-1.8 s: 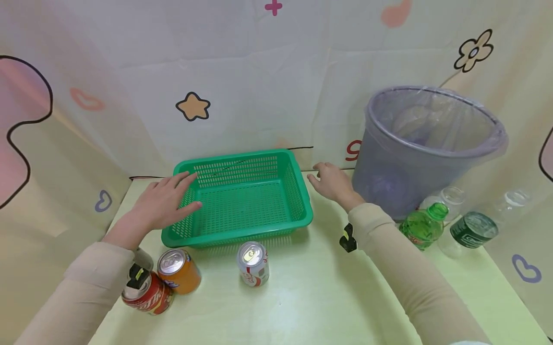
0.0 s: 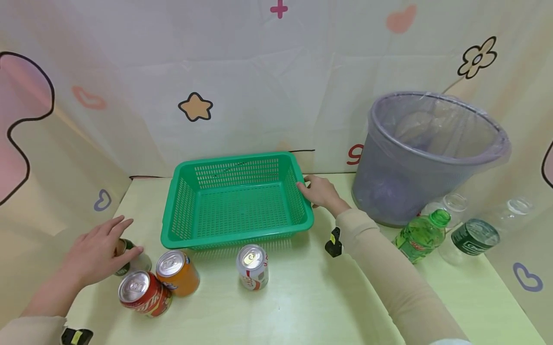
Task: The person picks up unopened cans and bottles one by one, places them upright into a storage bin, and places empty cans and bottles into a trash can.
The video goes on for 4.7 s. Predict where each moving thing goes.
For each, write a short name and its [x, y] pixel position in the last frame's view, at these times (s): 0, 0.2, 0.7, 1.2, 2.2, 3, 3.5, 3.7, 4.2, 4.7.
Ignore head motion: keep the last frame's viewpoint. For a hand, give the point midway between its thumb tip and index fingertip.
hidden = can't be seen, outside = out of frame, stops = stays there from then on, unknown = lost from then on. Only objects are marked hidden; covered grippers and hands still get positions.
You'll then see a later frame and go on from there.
green and silver can: [131, 259] [131, 259] [131, 259] [131, 259] [132, 255] [132, 255] [133, 255] [133, 255] [132, 252] [128, 243]
left hand: [149, 231] [146, 234] [145, 239] [148, 243] [144, 249] [145, 250] [146, 250] [147, 251] [145, 246] [143, 235]

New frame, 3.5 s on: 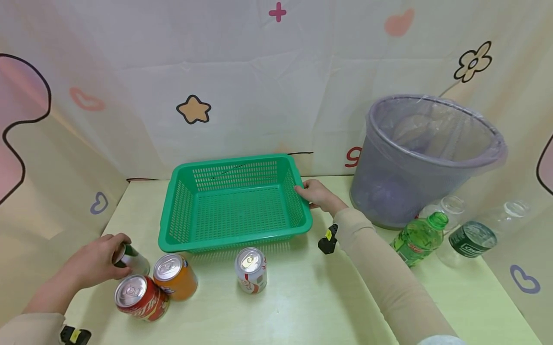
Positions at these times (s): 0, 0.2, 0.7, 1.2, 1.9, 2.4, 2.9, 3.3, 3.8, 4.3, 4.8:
green and silver can: [130, 259] [131, 259] [131, 257] [128, 247] [133, 222] [145, 211] [163, 209] [175, 207] [188, 207] [194, 209] [197, 211]
left hand: [143, 253] [144, 254] [142, 249] [140, 238] [144, 214] [155, 204] [173, 201] [185, 199] [196, 200] [204, 201] [207, 201]

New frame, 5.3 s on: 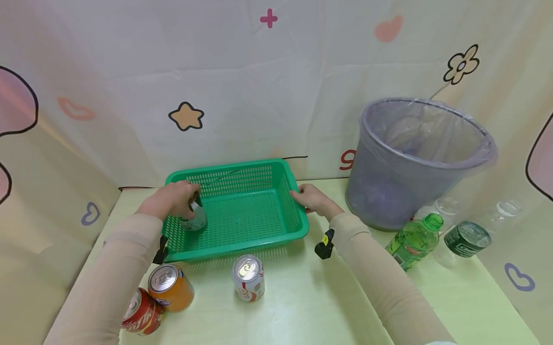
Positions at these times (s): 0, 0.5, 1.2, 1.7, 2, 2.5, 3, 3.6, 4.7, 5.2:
green and silver can: [194, 213] [196, 211] [197, 209] [197, 206] [197, 202] [197, 199] stops
left hand: [203, 203] [204, 200] [205, 198] [205, 195] [206, 193] [206, 190] [206, 190] [207, 187] [212, 183] [207, 182]

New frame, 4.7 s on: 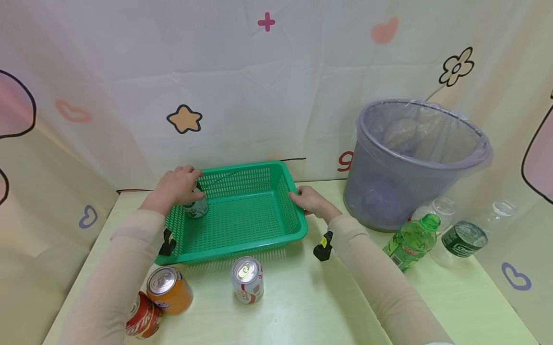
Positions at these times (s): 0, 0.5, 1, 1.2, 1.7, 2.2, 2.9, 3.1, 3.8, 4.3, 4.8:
left hand: [211, 185] [206, 184] [203, 191] [203, 196] [197, 214] [189, 228] [182, 251] [180, 259] [173, 276] [168, 285] [166, 292]

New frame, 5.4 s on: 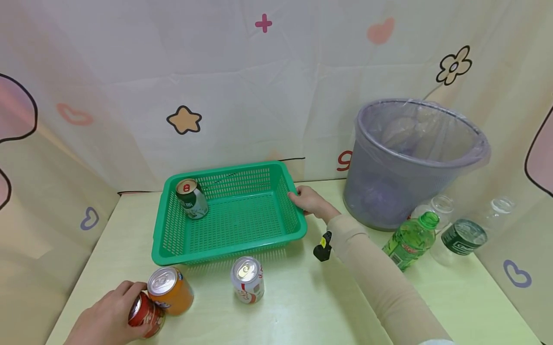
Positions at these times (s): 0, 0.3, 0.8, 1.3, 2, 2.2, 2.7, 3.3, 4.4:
red cola can: [146, 314] [146, 314] [145, 314] [145, 314] [140, 311] [137, 307] [131, 293] [127, 277] [117, 240]
left hand: [163, 301] [161, 302] [160, 302] [159, 301] [154, 298] [151, 293] [146, 278] [141, 263] [132, 229]

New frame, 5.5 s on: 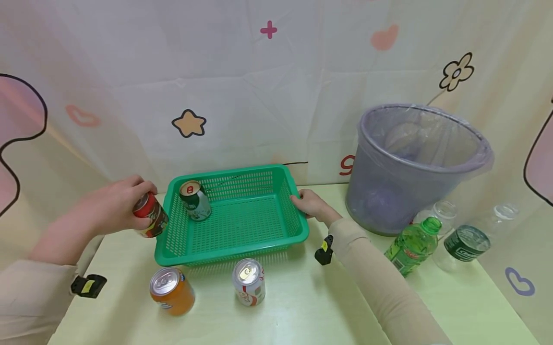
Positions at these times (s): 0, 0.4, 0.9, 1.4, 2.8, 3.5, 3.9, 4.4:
red cola can: [151, 215] [166, 210] [179, 208] [185, 213] [196, 227] stops
left hand: [162, 206] [176, 201] [190, 199] [197, 204] [206, 217] stops

